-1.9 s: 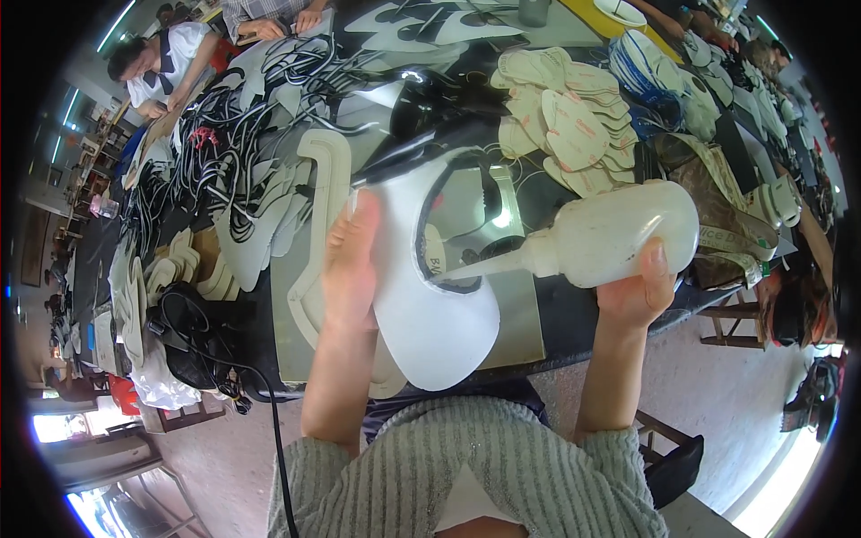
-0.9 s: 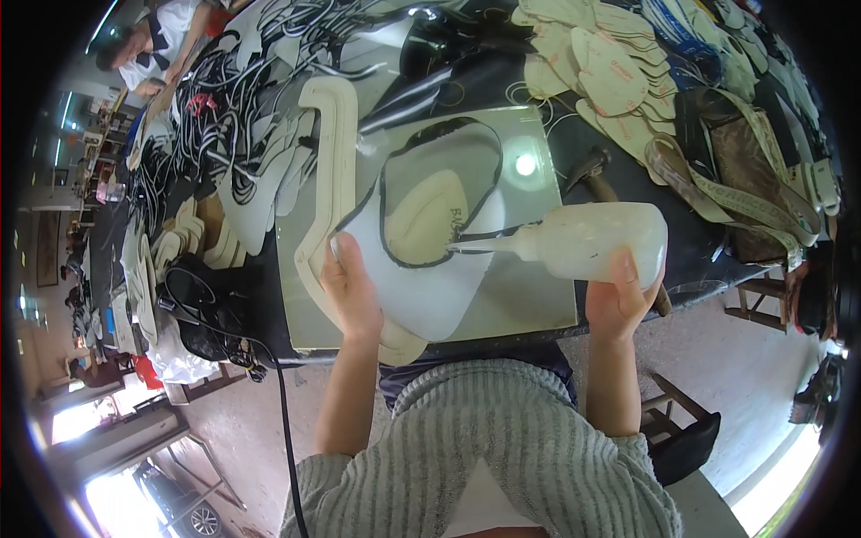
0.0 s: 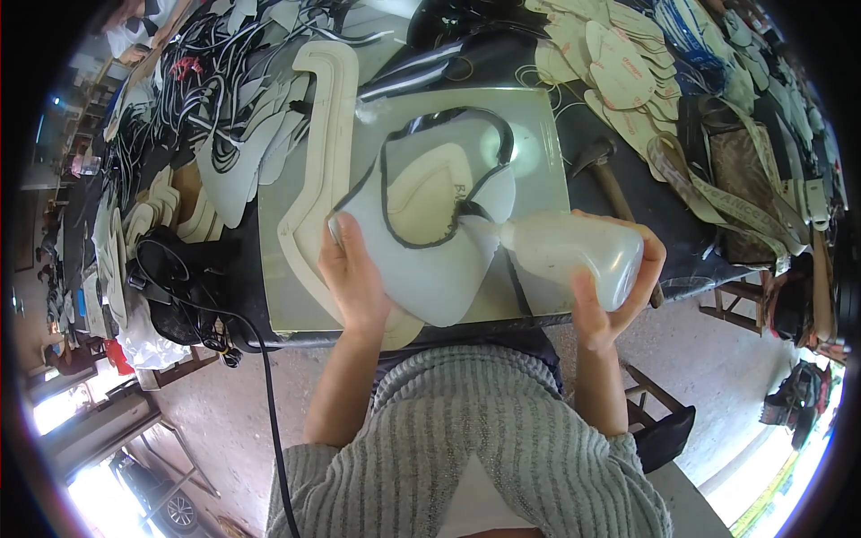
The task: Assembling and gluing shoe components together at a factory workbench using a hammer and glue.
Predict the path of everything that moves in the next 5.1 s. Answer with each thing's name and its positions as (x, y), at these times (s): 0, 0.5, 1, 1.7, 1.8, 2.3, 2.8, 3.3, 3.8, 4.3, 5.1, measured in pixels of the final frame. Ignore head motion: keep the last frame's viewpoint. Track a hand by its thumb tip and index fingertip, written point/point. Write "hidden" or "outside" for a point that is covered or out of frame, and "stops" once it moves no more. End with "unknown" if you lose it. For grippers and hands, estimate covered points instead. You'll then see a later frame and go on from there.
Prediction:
translucent glue squeeze bottle: (565, 253) (563, 238) (571, 233) (566, 221) (568, 221) (539, 213) (552, 219) (690, 246) (717, 292) (683, 218) (609, 158)
white shoe upper with black-edged straps: (428, 273) (432, 272) (428, 269) (430, 268) (430, 267) (430, 268) (430, 268) (429, 180) (624, 30) (642, 82) (642, 82)
small clear plastic scrap: (370, 110) (370, 110) (370, 110) (370, 110) (370, 110) (370, 110) (370, 110) (370, 110) (370, 110) (370, 110) (460, 67)
left hand: (343, 213)/(361, 206) (344, 210)/(361, 204) (343, 209)/(356, 196) (341, 212)/(354, 204) (342, 211)/(355, 205) (346, 212)/(359, 206) (345, 212)/(362, 208) (266, 123)/(296, 84) (565, 9)/(527, 6) (549, 206)/(541, 149) (433, 81)/(444, 58)
right hand: (569, 273)/(629, 228) (562, 251)/(614, 209) (564, 248)/(626, 213) (563, 232)/(609, 200) (572, 231)/(617, 200) (535, 226)/(591, 191) (546, 230)/(600, 193) (716, 267)/(695, 228) (729, 310)/(723, 272) (697, 227)/(672, 189) (645, 171)/(623, 144)

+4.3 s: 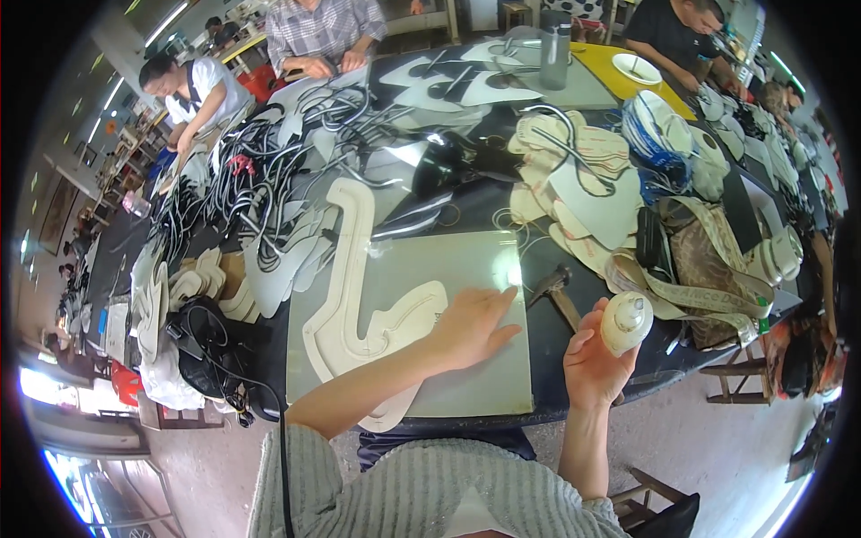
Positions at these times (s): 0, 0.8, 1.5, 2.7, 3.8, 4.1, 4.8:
translucent glue squeeze bottle: (626, 321) (542, 285) (494, 276) (313, 268) (192, 245) (214, 258) (214, 258)
glossy black shoe upper with white backing: (451, 159) (451, 159) (451, 159) (451, 159) (451, 159) (451, 159) (429, 112)
small clear plastic scrap: (379, 246) (419, 236) (353, 272) hidden hidden hidden hidden
left hand: (511, 326)/(505, 280) (407, 243)/(416, 224) (357, 282)/(364, 263) (228, 224)/(233, 218) (220, 235)/(216, 230) (290, 220)/(295, 218) (413, 129)/(406, 129)
right hand: (643, 325)/(617, 298) (572, 291)/(563, 269) (524, 278)/(500, 257) (473, 296)/(442, 278) (516, 311)/(509, 289) (580, 324)/(588, 302) (545, 336)/(552, 315)

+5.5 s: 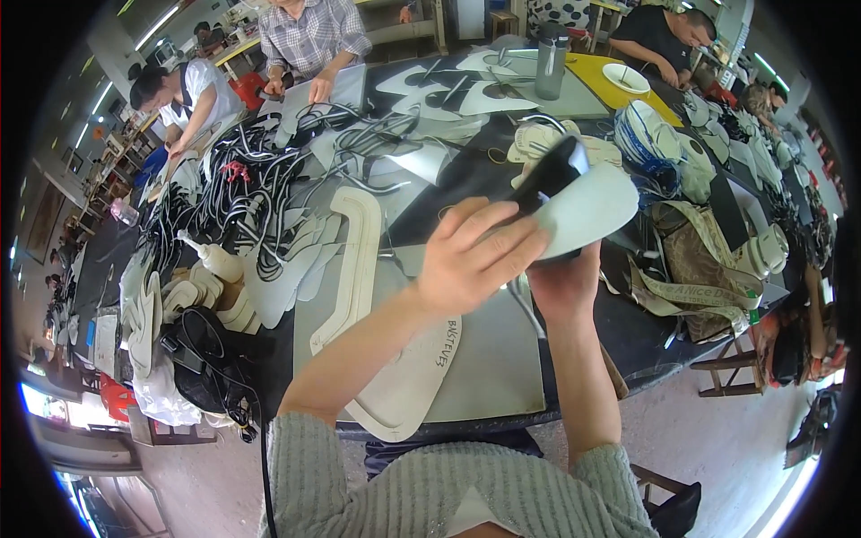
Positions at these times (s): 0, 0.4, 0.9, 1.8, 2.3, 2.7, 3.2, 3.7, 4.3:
glossy black shoe upper with white backing: (581, 208) (376, 54) (48, 268) (228, 197) (256, 225) (419, 425) (516, 373) (533, 359) (548, 331)
glossy black shoe upper with white backing: (549, 175) (505, 153) (497, 202) (514, 209) (514, 209) (514, 209) (524, 206) (480, 190) (536, 117)
left hand: (514, 248)/(542, 232) (284, 115)/(284, 83) unknown
right hand: (600, 223)/(558, 198) (544, 169)/(523, 172) (513, 198)/(496, 206) (291, 493)/(286, 444) (320, 491)/(298, 434) (442, 408)/(435, 387) (523, 396)/(528, 387) (541, 384)/(543, 379) (552, 353)/(555, 353)

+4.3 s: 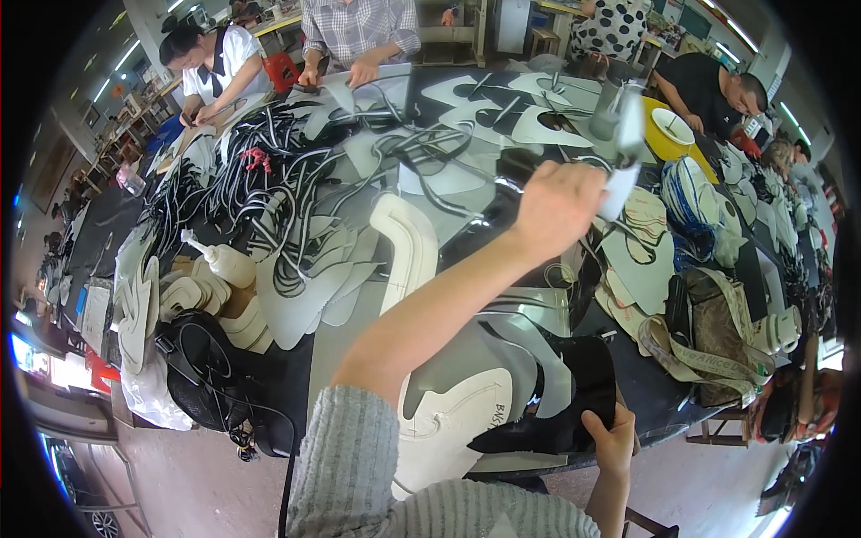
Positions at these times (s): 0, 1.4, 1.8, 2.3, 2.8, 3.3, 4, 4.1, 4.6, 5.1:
glossy black shoe upper with white backing: (581, 390) (604, 387) (679, 364) (616, 389) (504, 390) (512, 385) (466, 420) (462, 416) (468, 421) (469, 424)
glossy black shoe upper with white backing: (612, 175) (540, 269) stops
cream L-shaped shoe template: (424, 424) (417, 416) (464, 413) (455, 390) (458, 407) stops
left hand: (602, 196)/(594, 184) (420, 481)/(444, 442) (502, 429)/(500, 381) (426, 235)/(414, 198) (467, 384)/(469, 357) (502, 418)/(499, 356) (433, 387)/(433, 373) (428, 380)/(427, 366) (428, 408)/(422, 393) (430, 428)/(415, 392)
right hand: (582, 412)/(584, 411) (631, 387)/(614, 373) (670, 407)/(664, 397) (622, 417)/(639, 374) (523, 408)/(529, 360) (512, 446)/(507, 365) (505, 384)/(499, 368) (500, 388)/(499, 375) (514, 380)/(521, 361) (513, 383)/(519, 354)

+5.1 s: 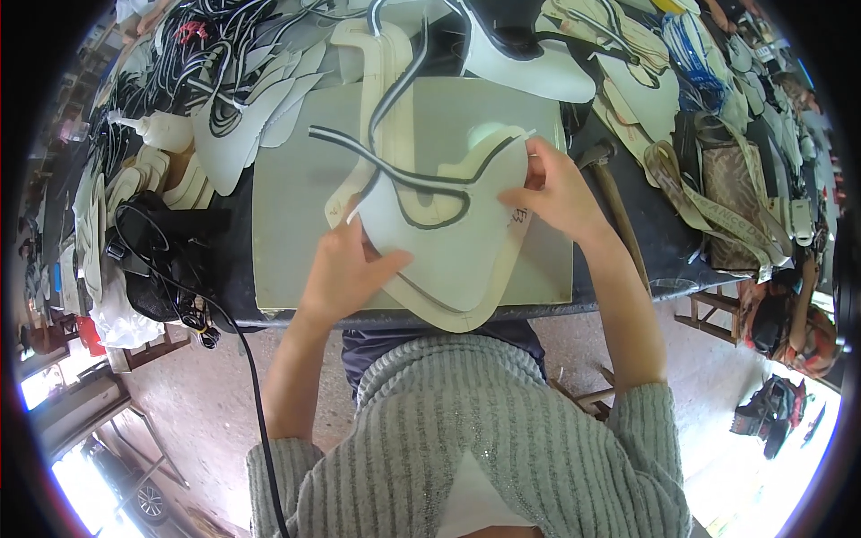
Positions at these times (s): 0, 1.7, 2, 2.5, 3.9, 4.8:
glossy black shoe upper with white backing: (451, 249) (462, 251) (470, 245) (474, 254) (473, 256) (466, 252)
wooden-handled hammer: (616, 206) (616, 206) (616, 206) (616, 206) (616, 206) (592, 178)
left hand: (401, 255)/(379, 212) (468, 294)/(455, 238) (466, 298)/(462, 247) (459, 260)/(477, 226) (497, 195)/(511, 158) (506, 221)/(524, 196)
right hand: (503, 196)/(509, 161) (501, 206)/(511, 167) (506, 207)/(521, 173) (523, 194)/(539, 176) (514, 245)/(512, 209) (576, 178)/(590, 184)

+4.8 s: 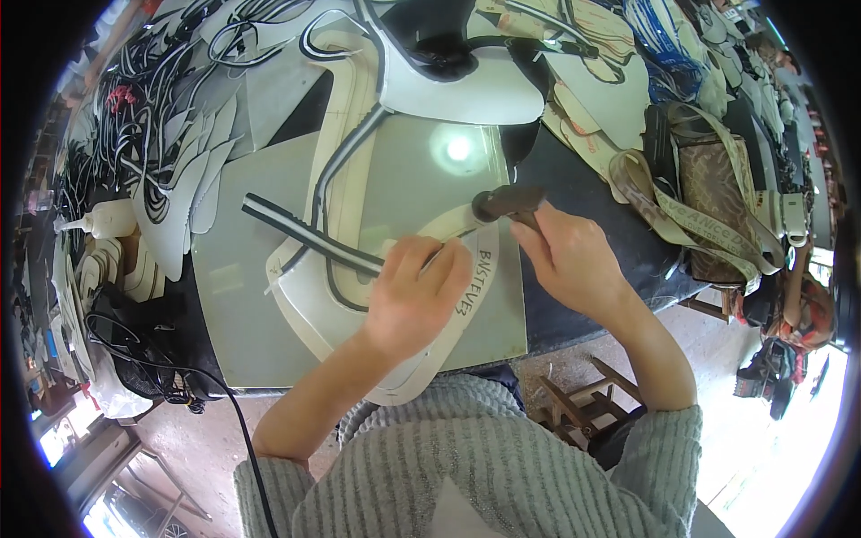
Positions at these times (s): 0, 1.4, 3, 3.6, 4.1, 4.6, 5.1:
wooden-handled hammer: (541, 219) (527, 239) (504, 252) (503, 244) (495, 262) (494, 264) (480, 281)
left hand: (446, 278)/(460, 253) (433, 260)/(447, 235) (427, 284)/(434, 257) (423, 278)/(429, 269) (415, 285)/(410, 267) (412, 285)/(404, 243) (411, 305)/(426, 283)
right hand: (520, 223)/(539, 223) (502, 253)/(529, 249) (479, 263)/(510, 259) (480, 266)/(511, 264) (476, 278)/(502, 272) (475, 278)/(503, 273) (459, 289)/(492, 284)

